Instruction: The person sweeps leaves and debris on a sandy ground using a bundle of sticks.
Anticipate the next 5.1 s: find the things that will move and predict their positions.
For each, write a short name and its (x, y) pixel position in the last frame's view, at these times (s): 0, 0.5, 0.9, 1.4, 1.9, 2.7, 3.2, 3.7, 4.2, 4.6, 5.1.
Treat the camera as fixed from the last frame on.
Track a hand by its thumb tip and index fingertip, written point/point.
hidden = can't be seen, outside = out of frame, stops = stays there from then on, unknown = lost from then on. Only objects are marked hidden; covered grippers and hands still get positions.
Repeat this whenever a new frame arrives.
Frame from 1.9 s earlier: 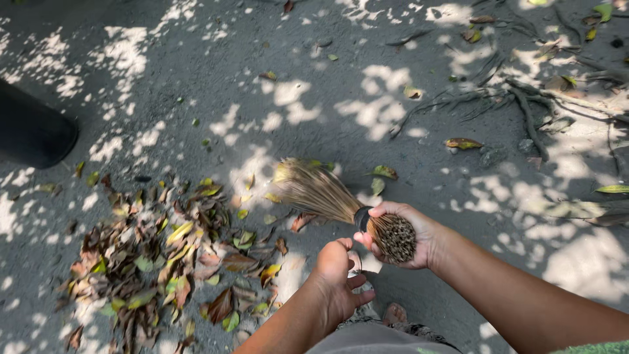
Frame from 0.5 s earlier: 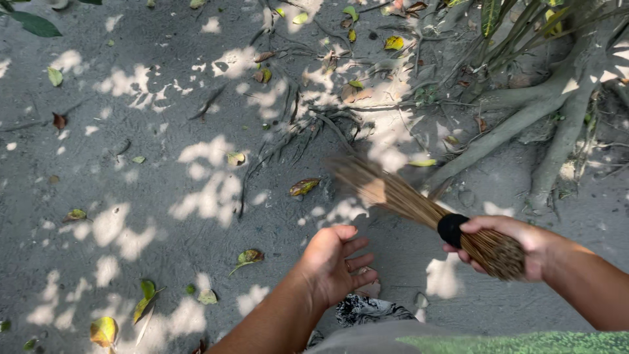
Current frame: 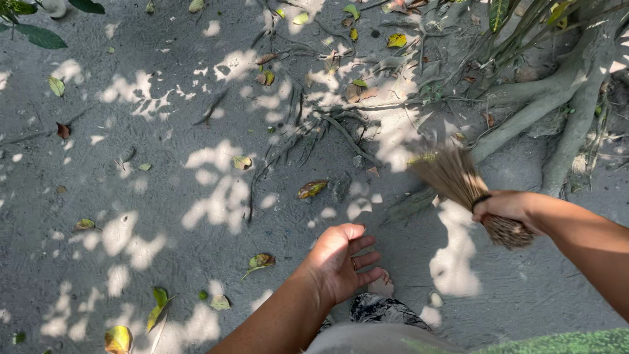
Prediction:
stick broom with black band: (470, 193) (495, 203) (499, 210) (460, 217) (355, 245) (339, 282) (261, 327) (240, 228) (261, 134) (225, 131) (341, 50)
yellow-brown leaf: (313, 189) (313, 189) (313, 189) (313, 189) (297, 195) (231, 219) (214, 226) (154, 191) (174, 154) (106, 158) (118, 96)
narrow yellow-green leaf: (421, 158) (414, 163) (376, 172) (364, 188) (340, 221) (223, 319) outside (152, 350) (152, 350) hidden hidden
left hand: (362, 230)/(359, 231) (337, 241)/(342, 238) (340, 239)/(342, 236) (337, 242)/(341, 237) (289, 260)/(299, 257) (240, 290)/(258, 283) (204, 302)/(224, 293) (187, 278)/(205, 269) (177, 203)/(196, 202) (202, 138)/(219, 143) (229, 40)/(244, 55)
right hand: (474, 221)/(474, 215) (510, 246)/(517, 221) (549, 248)/(548, 214) (515, 247)/(499, 215) (395, 278)/(387, 238) (380, 312)/(382, 282) (297, 338)/(308, 311) (261, 239)/(271, 237) (262, 153)/(276, 159) (258, 131)/(258, 139) (329, 54)/(332, 68)

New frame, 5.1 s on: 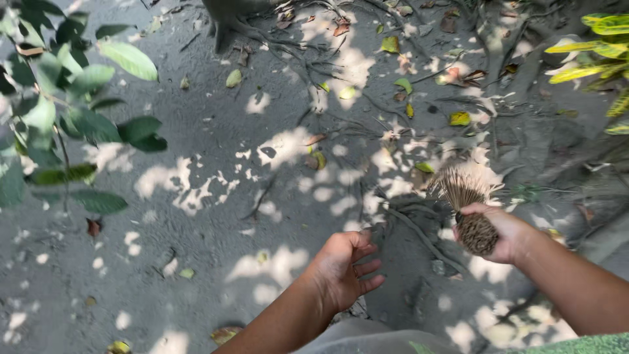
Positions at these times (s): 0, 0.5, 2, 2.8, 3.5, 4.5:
stick broom with black band: (470, 205) (440, 158) (367, 52) (436, 63) (443, 71) (437, 57)
left hand: (364, 237)/(367, 235) (347, 157)/(356, 164) (364, 22)/(372, 42) (386, 10)/(393, 32) (377, 1)/(385, 23) outside/(379, 20)
right hand: (457, 211)/(454, 220) (448, 174)/(440, 183) (391, 54)/(389, 75) (438, 78)/(441, 92) (439, 79)/(438, 98) (445, 77)/(442, 81)

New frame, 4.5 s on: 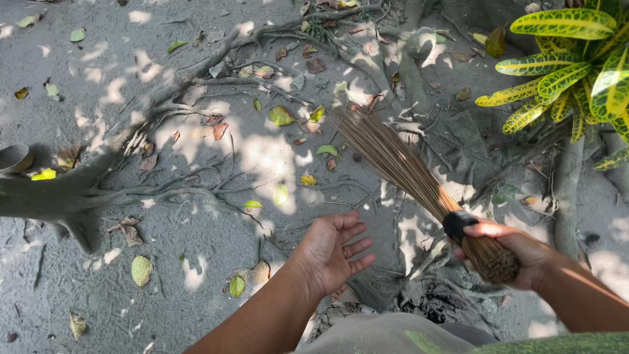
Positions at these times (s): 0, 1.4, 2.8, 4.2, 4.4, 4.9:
stick broom with black band: (432, 197) (435, 84) (435, 31) outside (475, 1) outside
left hand: (353, 218)/(359, 214) (408, 41)/(411, 52) outside/(381, 2) outside outside outside
right hand: (474, 231)/(461, 223) (444, 100)/(440, 106) (448, 38)/(444, 58) outside (467, 7)/(466, 20) (480, 4)/(475, 23)

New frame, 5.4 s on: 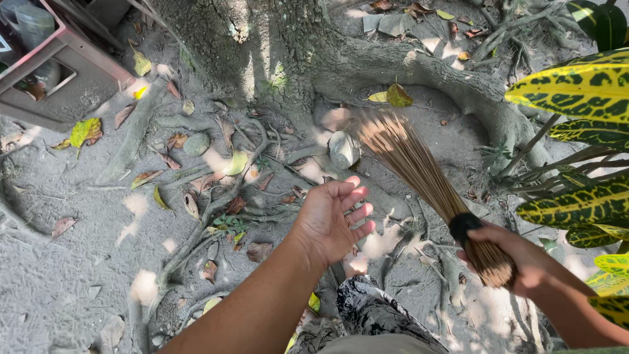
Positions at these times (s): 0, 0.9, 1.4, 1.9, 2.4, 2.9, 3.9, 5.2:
stick broom with black band: (439, 197) (455, 179) (435, 178) (394, 179) (382, 166) (391, 164) (366, 173) (383, 159)
left hand: (352, 186)/(360, 179) (341, 192)/(350, 182) (313, 209)/(324, 197) (310, 212)/(322, 200) (301, 224)/(314, 208) (301, 227)/(314, 211) (304, 224)/(316, 208) (311, 230)/(324, 217)
right hand: (472, 233)/(463, 227) (482, 213)/(478, 202) (469, 227)/(467, 209) (453, 219)/(442, 192) (402, 187)/(403, 177) (409, 191)/(411, 180) (383, 192)/(388, 190) (403, 155)/(397, 161)

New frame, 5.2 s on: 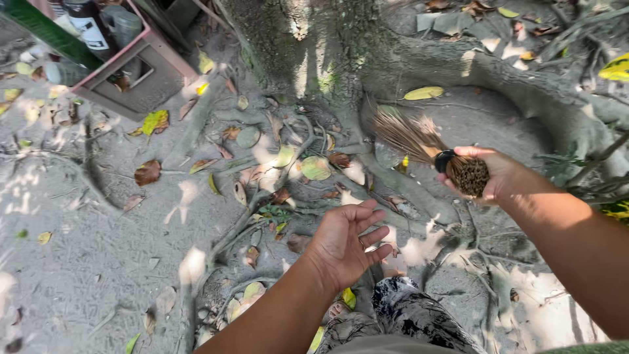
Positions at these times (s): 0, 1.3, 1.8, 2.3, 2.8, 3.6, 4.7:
stick broom with black band: (432, 152) (454, 178) (450, 159) (493, 194) (527, 300) (485, 298) (390, 201)
bright green oval leaf: hidden (404, 120) (429, 133) (451, 145) (421, 171) (443, 170) (443, 170)
left hand: (363, 210)/(373, 203) (356, 220)/(367, 211) (354, 222)/(363, 212) (358, 218)/(370, 209) (365, 259)/(377, 241) (502, 322)/(493, 325) (384, 224)/(378, 215)
right hand: (455, 149)/(447, 156) (478, 184)/(453, 183) (488, 172)/(457, 164) (498, 206)/(493, 208) (592, 338)/(581, 314) (511, 352)/(474, 320) (428, 307)/(417, 288)

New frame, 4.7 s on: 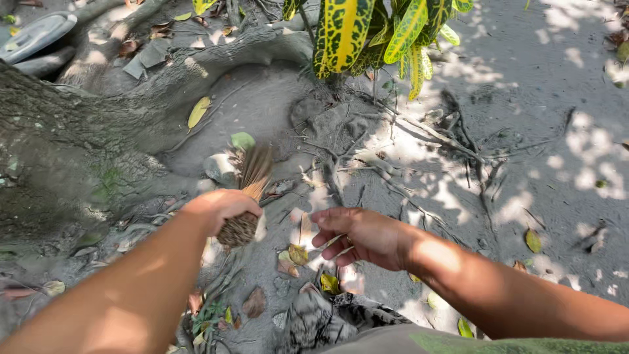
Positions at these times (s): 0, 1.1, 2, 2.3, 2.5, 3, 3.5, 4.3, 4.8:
stick broom with black band: (248, 195) (171, 175) (245, 208) (192, 270) (124, 324) (131, 342) (261, 292) (232, 294) (234, 281)
bright green oval leaf: (243, 142) (303, 136) (383, 167) (440, 222) stops
left hand: (262, 211)/(255, 212) (140, 219)/(154, 195) (197, 242)/(219, 207) (120, 352)/(138, 302) outside/(118, 350) outside outside/(227, 300) outside/(187, 317) (193, 344)/(196, 306)
right hand: (325, 220)/(315, 219) (211, 235)/(213, 230) (253, 270)/(253, 261) (214, 303)/(214, 295) (216, 344)/(214, 338) outside (242, 323)/(242, 330) (268, 331)/(262, 337) (292, 320)/(282, 326)

